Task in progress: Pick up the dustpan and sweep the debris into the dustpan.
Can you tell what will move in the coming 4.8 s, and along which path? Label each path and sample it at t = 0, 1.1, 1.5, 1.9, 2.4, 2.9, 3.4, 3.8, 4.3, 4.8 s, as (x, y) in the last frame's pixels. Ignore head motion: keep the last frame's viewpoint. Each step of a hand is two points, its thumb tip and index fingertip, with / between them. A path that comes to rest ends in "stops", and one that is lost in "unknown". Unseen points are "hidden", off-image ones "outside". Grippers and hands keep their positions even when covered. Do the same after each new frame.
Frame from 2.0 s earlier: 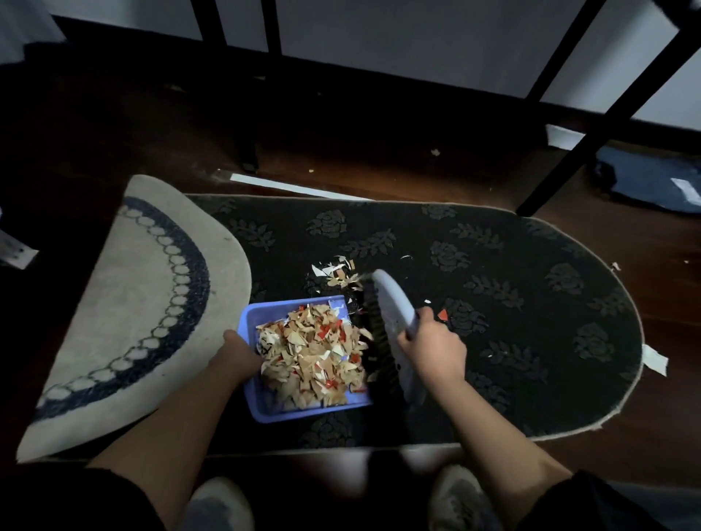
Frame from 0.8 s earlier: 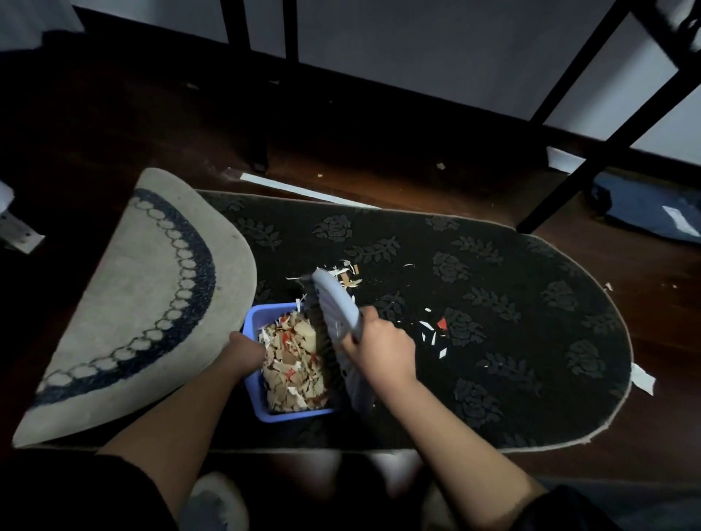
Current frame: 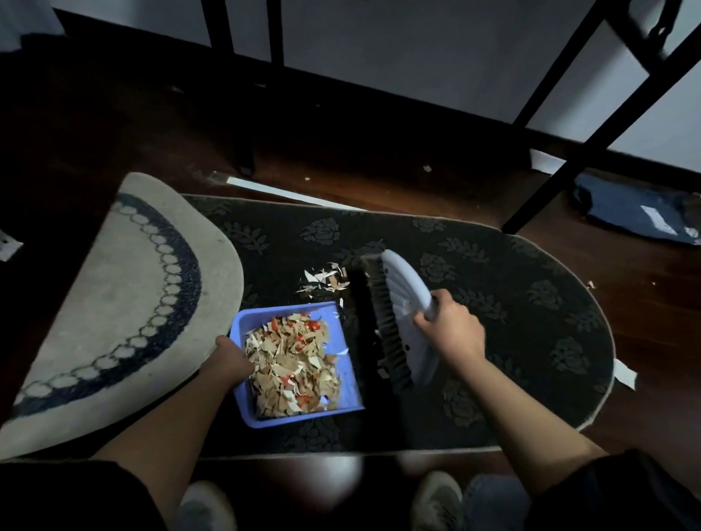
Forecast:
blue plastic dustpan: (296, 365) (333, 357) (332, 357) (333, 357) (333, 357) (333, 358) (326, 360) (324, 361) stops
pale hand brush with dark bristles: (405, 312) (462, 343) (451, 356) (488, 350) (443, 348) (448, 363) (458, 355) (411, 354) (432, 367) (461, 363)
pile of paper and cardboard scraps: (291, 366) (331, 358) (331, 358) (331, 358) (331, 358) (331, 359) (323, 361) (322, 362) stops
left hand: (251, 365)/(219, 345) (296, 353)/(266, 336) (295, 354)/(264, 336) (297, 353)/(266, 336) (297, 354)/(265, 336) (296, 351)/(265, 338) (289, 357)/(255, 341) (286, 360)/(253, 345) (285, 361)/(251, 345) (283, 366)/(249, 350)
right hand: (418, 308)/(432, 294) (474, 340)/(486, 325) (460, 358)/(466, 339) (498, 350)/(509, 332) (456, 355)/(463, 336) (454, 372)/(462, 353) (466, 354)/(477, 337) (419, 362)/(426, 341) (439, 373)/(449, 353) (466, 363)/(478, 346)

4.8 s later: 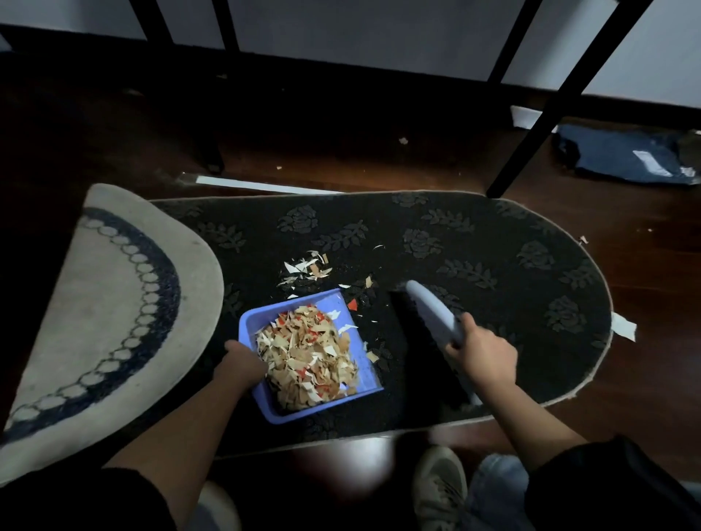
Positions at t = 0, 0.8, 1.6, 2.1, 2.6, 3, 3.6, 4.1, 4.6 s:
blue plastic dustpan: (308, 356) (307, 356) (303, 364) (309, 362) (314, 359) (315, 359) (343, 350) (361, 347) (360, 347)
pale hand brush with dark bristles: (445, 336) (425, 346) (398, 357) (480, 349) (425, 340) (448, 355) (474, 343) (449, 335) (450, 346)
pile of paper and cardboard scraps: (306, 357) (305, 357) (302, 365) (308, 363) (313, 360) (314, 360) (342, 351) (359, 349) (358, 349)
left hand: (266, 362)/(230, 350) (267, 361)/(232, 350) (266, 371)/(227, 358) (268, 373)/(234, 360) (276, 367)/(239, 356) (276, 366)/(242, 356) (305, 356)/(276, 344) (326, 354)/(296, 340) (326, 355)/(296, 341)
right hand: (449, 336)/(460, 317) (428, 346)/(437, 326) (407, 368)/(413, 345) (483, 349)/(500, 335) (437, 349)/(446, 326) (455, 361)/(464, 340) (479, 343)/(492, 323) (461, 339)/(469, 317) (459, 350)/(467, 330)

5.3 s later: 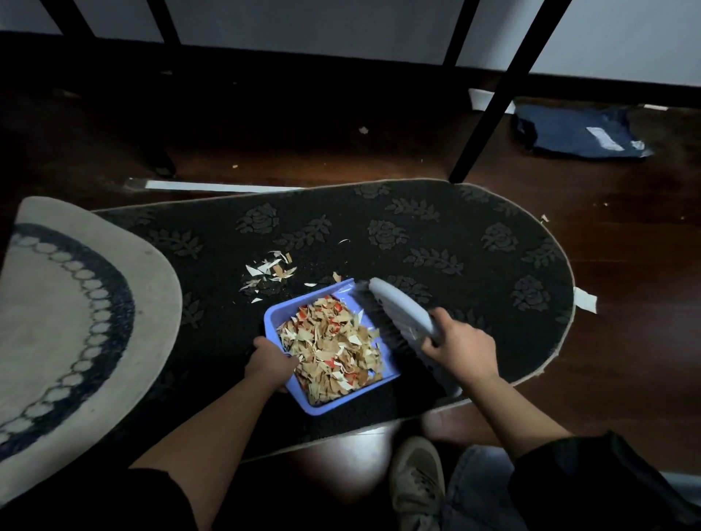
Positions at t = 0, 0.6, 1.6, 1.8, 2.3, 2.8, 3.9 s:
blue plastic dustpan: (331, 346) (323, 350) (208, 334) (192, 338) stops
pale hand brush with dark bristles: (412, 328) (401, 340) (331, 262) (315, 254) (296, 272) (271, 272) (268, 289)
pile of paper and cardboard scraps: (329, 348) (322, 352) (206, 336) (190, 341) stops
left hand: (296, 358)/(266, 347) (288, 363)/(258, 351) (168, 354)/(115, 355) (152, 358)/(111, 363) (148, 358)/(114, 364) (150, 358)/(115, 361) (149, 357)/(102, 360)
right hand: (422, 332)/(431, 309) (409, 343)/(417, 322) (336, 254)/(349, 244) (317, 246)/(330, 236) (294, 264)/(303, 248) (276, 266)/(281, 245) (266, 282)/(272, 263)

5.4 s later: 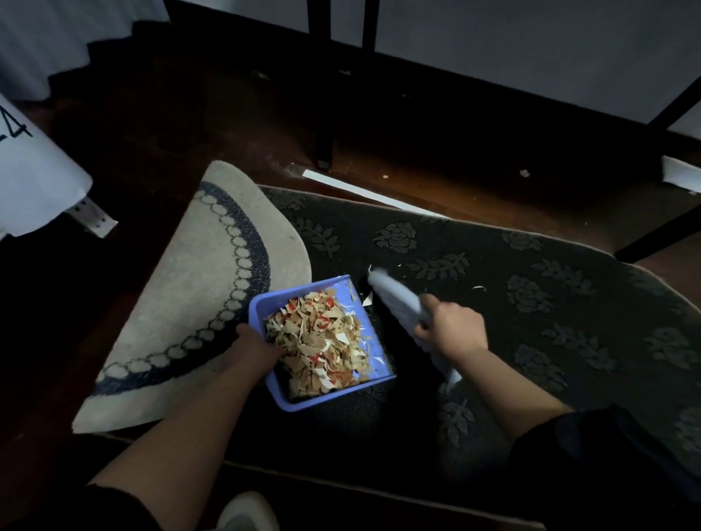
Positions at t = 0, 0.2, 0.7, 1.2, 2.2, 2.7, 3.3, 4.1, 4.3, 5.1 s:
blue plastic dustpan: (319, 343) (320, 342) (333, 341) (337, 341) (341, 348) (348, 357) stops
pale hand brush with dark bristles: (413, 323) (409, 318) (428, 328) (460, 317) (429, 348) (470, 350) (477, 341) (469, 337) (438, 345) (456, 344)
pile of paper and cardboard scraps: (317, 343) (318, 342) (331, 341) (334, 341) (339, 348) (345, 357) stops
left hand: (286, 342)/(241, 329) (289, 342)/(242, 328) (299, 343)/(259, 319) (302, 346)/(261, 321) (305, 352)/(272, 327) (310, 361)/(272, 336) (309, 364)/(270, 338) (312, 362)/(273, 337) (313, 360)/(271, 335) (314, 355)/(275, 330)
right hand: (417, 319)/(425, 303) (417, 315)/(423, 296) (431, 320)/(439, 303) (470, 308)/(479, 287) (435, 343)/(441, 323) (476, 342)/(488, 322) (483, 332)/(494, 315) (476, 328)/(487, 307) (444, 341)/(452, 324) (459, 337)/(467, 318)

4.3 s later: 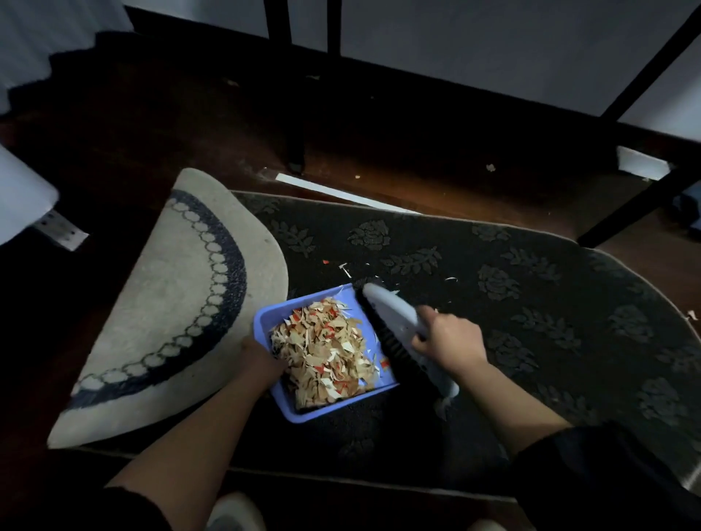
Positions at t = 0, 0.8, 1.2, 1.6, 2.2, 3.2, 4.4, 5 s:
blue plastic dustpan: (324, 353) (324, 353) (324, 353) (323, 353) (329, 355) (378, 350) stops
pale hand brush with dark bristles: (409, 334) (426, 332) (441, 329) (417, 340) (439, 338) (497, 343) (475, 342) (481, 343)
pile of paper and cardboard scraps: (322, 353) (322, 353) (322, 353) (321, 354) (327, 356) (375, 351) stops
left hand: (290, 358)/(248, 337) (290, 353)/(251, 332) (289, 356)/(246, 338) (290, 357)/(244, 337) (295, 363)/(248, 340) (342, 356)/(313, 340) stops
right hand: (414, 330)/(421, 313) (428, 325)/(435, 307) (447, 318)/(455, 300) (422, 335)/(430, 314) (446, 331)/(456, 311) (508, 334)/(516, 315) (484, 339)/(482, 314) (491, 340)/(491, 315)

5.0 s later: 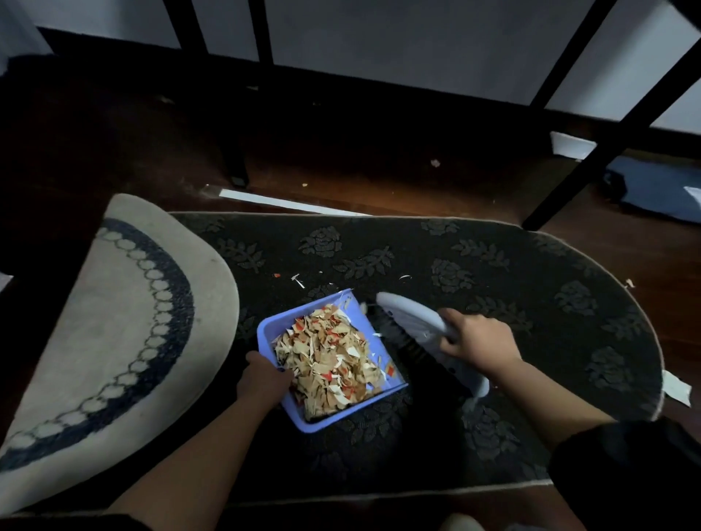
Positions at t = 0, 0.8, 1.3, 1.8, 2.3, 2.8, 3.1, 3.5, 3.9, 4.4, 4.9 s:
blue plastic dustpan: (330, 359) (355, 343) (355, 342) (355, 342) (368, 332) (363, 336) (361, 348) (365, 343) (373, 335) stops
pale hand brush with dark bristles: (430, 338) (461, 272) (455, 289) (450, 300) (458, 290) (470, 282) (450, 307) (476, 286) (459, 298) (470, 293) (474, 287)
pile of paper and cardboard scraps: (326, 360) (353, 342) (353, 341) (353, 341) (366, 332) (362, 335) (359, 347) (363, 343) (371, 335) stops
left hand: (290, 370)/(259, 362) (320, 354)/(292, 351) (324, 355)/(292, 353) (325, 355)/(294, 353) (342, 347)/(307, 343) (334, 349)/(303, 344) (331, 360)/(301, 356) (334, 356)/(305, 353) (343, 349)/(316, 344) stops
right hand: (439, 334)/(438, 309) (462, 262)/(466, 246) (464, 279)/(460, 259) (455, 292)/(451, 272) (458, 283)/(460, 265) (476, 271)/(477, 252) (455, 297)/(452, 279) (480, 275)/(484, 259) (464, 289)/(464, 272) (477, 284)/(477, 264) (481, 276)/(485, 259)

